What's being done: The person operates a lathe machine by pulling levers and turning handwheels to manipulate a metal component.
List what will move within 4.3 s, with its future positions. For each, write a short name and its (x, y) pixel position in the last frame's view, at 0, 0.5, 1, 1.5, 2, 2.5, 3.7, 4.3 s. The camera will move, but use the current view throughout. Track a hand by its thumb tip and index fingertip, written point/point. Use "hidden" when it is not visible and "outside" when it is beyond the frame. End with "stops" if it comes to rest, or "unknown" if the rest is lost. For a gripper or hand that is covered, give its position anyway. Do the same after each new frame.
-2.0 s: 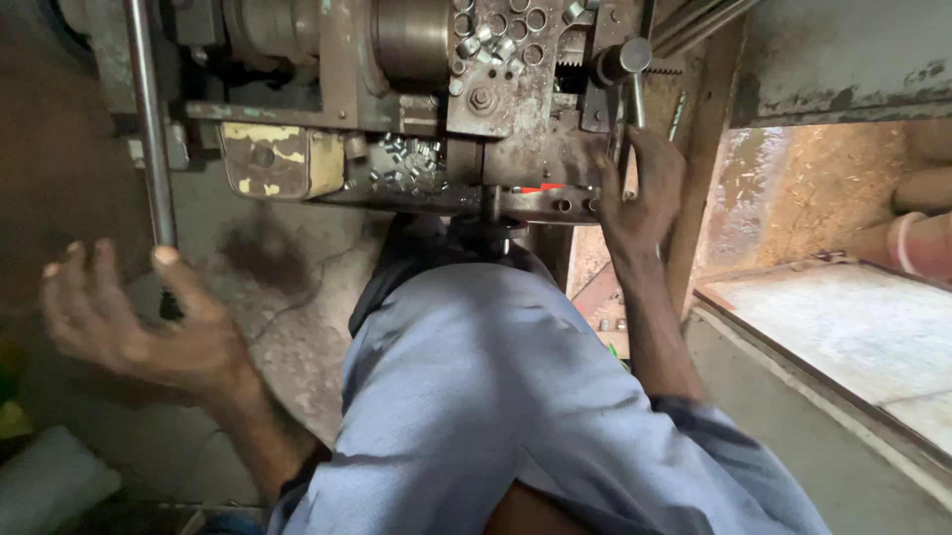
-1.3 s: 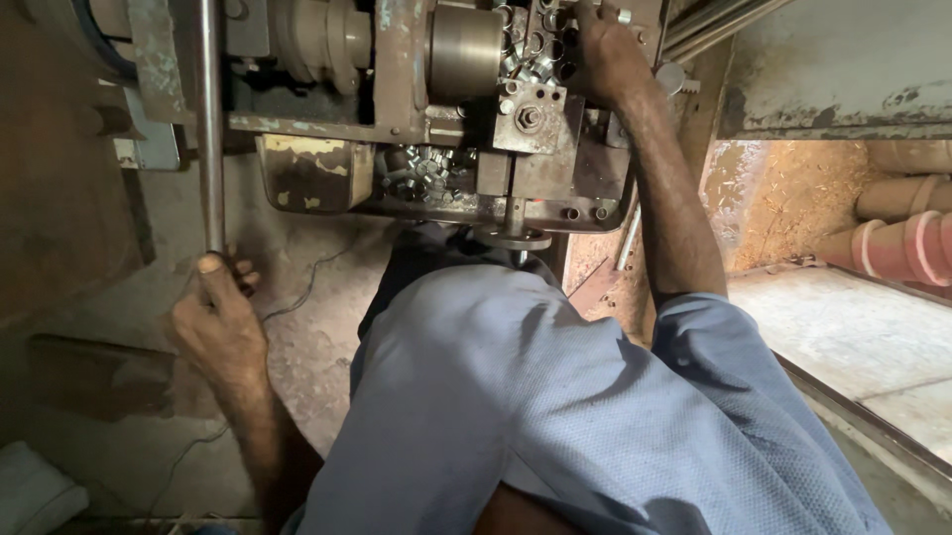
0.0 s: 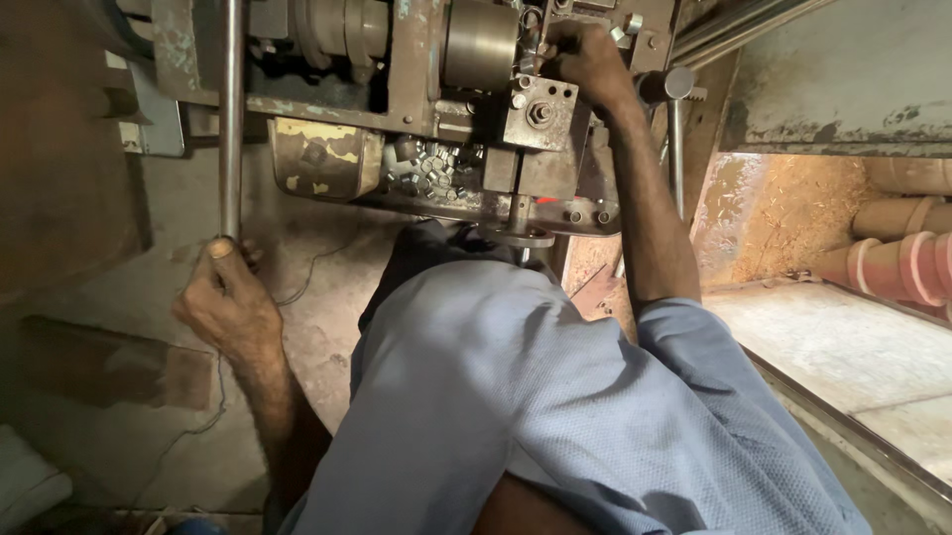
long steel lever with knob end: (232, 111) (234, 114) (234, 115) (225, 116) (226, 132) (222, 137) (76, 83) (133, 117)
steel lever with cylindrical hub: (677, 166) (677, 166) (677, 166) (677, 172) (681, 205) (681, 205) (636, 168) (632, 164)
left hand: (220, 239)/(244, 246) (223, 241)/(249, 245) (230, 245)/(245, 247) (235, 253)/(240, 255) (244, 240)/(226, 248) (237, 238)/(221, 243) (143, 269)/(136, 225) (176, 279)/(158, 235)
right hand: (567, 62)/(548, 38) (558, 52)/(532, 31) (544, 44)/(532, 45) (662, 17)/(661, 8) (586, 67)/(609, 44) (643, 89)/(642, 62) (622, 193)/(631, 217) (623, 193)/(611, 209)

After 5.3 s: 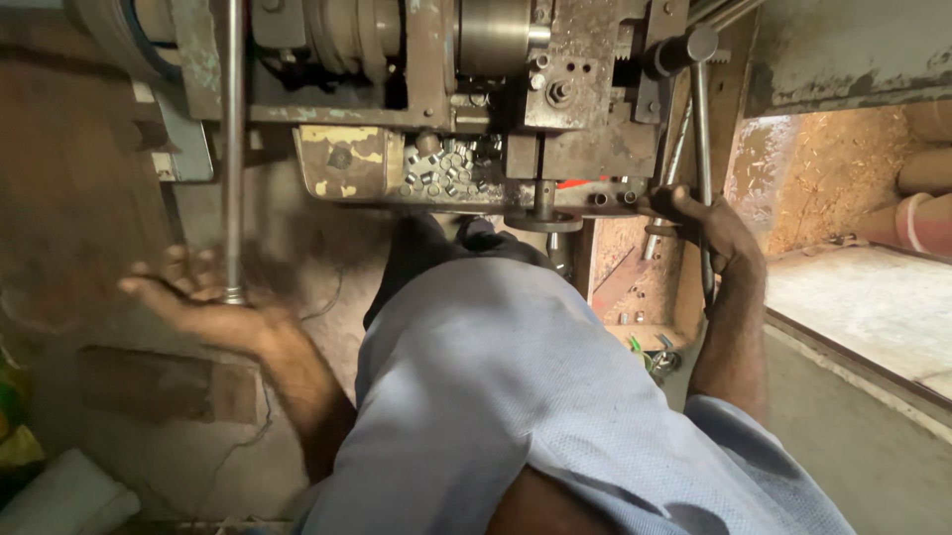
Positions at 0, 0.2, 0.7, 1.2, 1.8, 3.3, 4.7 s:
long steel lever with knob end: (235, 126) (189, 116) (199, 111) (240, 127) (240, 127) (240, 127) (164, 84)
left hand: (135, 294)/(149, 257) (77, 305)/(57, 278) (80, 284)/(108, 264) (64, 228)/(9, 182) (56, 269)/(17, 206) (169, 281)/(160, 238) (16, 305)/(52, 281)
right hand: (671, 192)/(657, 196) (672, 189)/(662, 190) (669, 191)/(667, 187) (765, 179)/(831, 107) (830, 101)/(897, 56) (817, 136)/(875, 110) (671, 165)/(681, 189)

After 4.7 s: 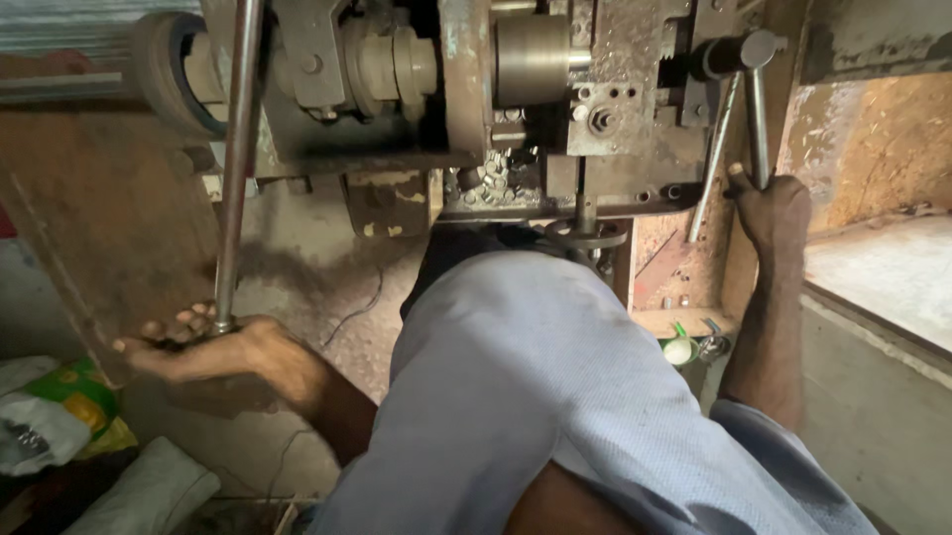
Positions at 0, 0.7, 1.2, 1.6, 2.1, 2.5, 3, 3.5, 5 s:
long steel lever with knob end: (238, 141) (230, 113) (218, 96) (221, 110) (229, 103) (219, 101) (238, 93) (213, 94) (215, 101)
left hand: (126, 353)/(150, 325) (82, 336)/(107, 317) (67, 319)/(101, 312) (76, 318)/(102, 313) (73, 315)/(115, 310) (75, 315)/(118, 318) (96, 299)/(131, 306) (71, 317)/(107, 315) (64, 332)/(122, 321)
right hand: (734, 168)/(743, 191) (738, 173)/(759, 195) (688, 240)/(701, 226) (557, 241)/(566, 229) (580, 260)/(569, 270) (611, 247)/(604, 245) (549, 251)/(561, 246) (606, 255)/(602, 254) (608, 255)/(599, 245)

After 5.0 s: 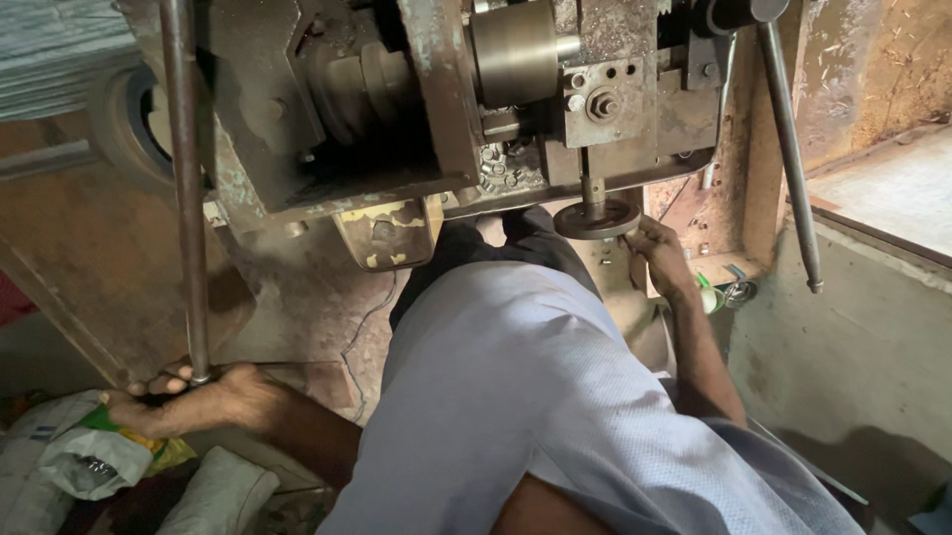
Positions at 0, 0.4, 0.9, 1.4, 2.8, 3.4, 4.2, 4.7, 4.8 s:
long steel lever with knob end: (187, 171) (192, 169) (190, 170) (191, 170) (195, 172) (197, 175) (214, 182) (197, 173) (195, 173)
left hand: (107, 418)/(157, 393) (112, 411)/(156, 391) (112, 424)/(159, 388) (112, 415)/(157, 388) (112, 415)/(157, 390) (112, 402)/(154, 391) (213, 379)/(173, 393) (109, 407)/(156, 387) (107, 410)/(155, 395)
right hand: (628, 234)/(617, 224) (568, 241)/(554, 234) (627, 223)/(593, 237) (655, 216)/(608, 238) (669, 209)/(633, 241) (587, 221)/(579, 215) (594, 224)/(605, 219) (617, 229)/(606, 227) (590, 232)/(583, 226)

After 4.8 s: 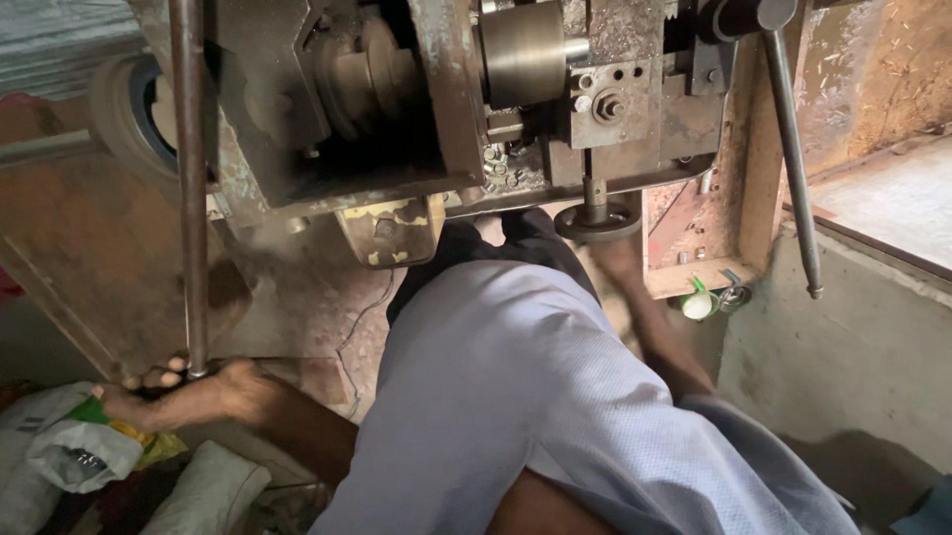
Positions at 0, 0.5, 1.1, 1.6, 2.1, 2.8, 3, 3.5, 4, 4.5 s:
long steel lever with knob end: (192, 166) (191, 172) (194, 175) (195, 182) (203, 198) (195, 195) (199, 186) stops
left hand: (100, 406)/(149, 392) (210, 385)/(123, 394) (220, 381)/(117, 376) (105, 414)/(138, 377) (200, 360)/(125, 385) (152, 400)/(149, 383) (127, 423)/(138, 383) (108, 419)/(149, 387) (107, 419)/(149, 392) (223, 383)/(122, 395)
right hand: (589, 232)/(582, 226) (643, 220)/(609, 235) (661, 217)/(622, 248) (578, 236)/(575, 245) (575, 251)/(568, 248) (618, 236)/(612, 228) (561, 262)/(562, 253) (659, 220)/(619, 243) (661, 217)/(618, 238) (608, 228)/(611, 234)

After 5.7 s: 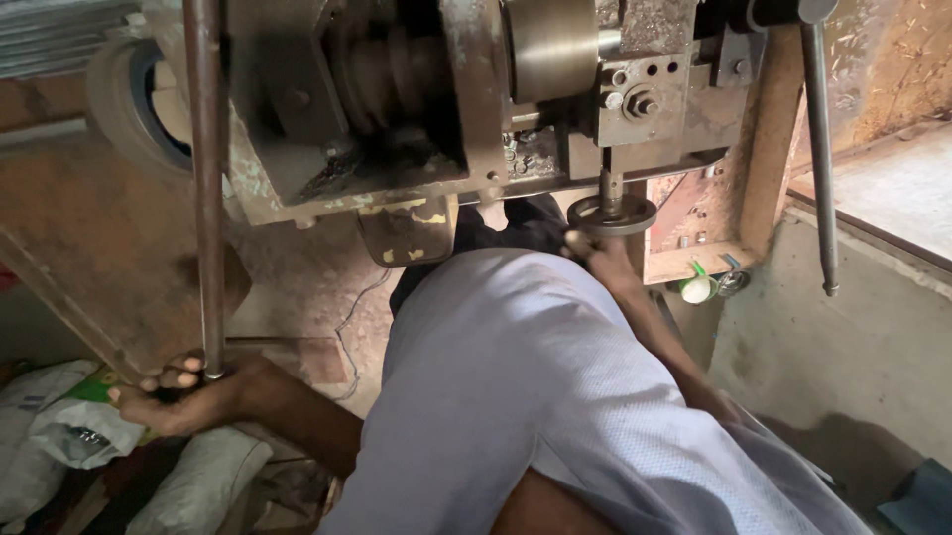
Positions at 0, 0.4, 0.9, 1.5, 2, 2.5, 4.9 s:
left hand: (137, 395)/(160, 374) (128, 399)/(153, 368) (131, 411)/(157, 376) (129, 393)/(155, 370) (143, 405)/(165, 377) (147, 435)/(148, 375) unknown
right hand: (577, 237)/(581, 234) (678, 205)/(633, 203) (683, 200)/(638, 229) (633, 226)/(620, 230) (596, 221)/(600, 216) (579, 229)/(581, 221) (588, 245)/(581, 238)

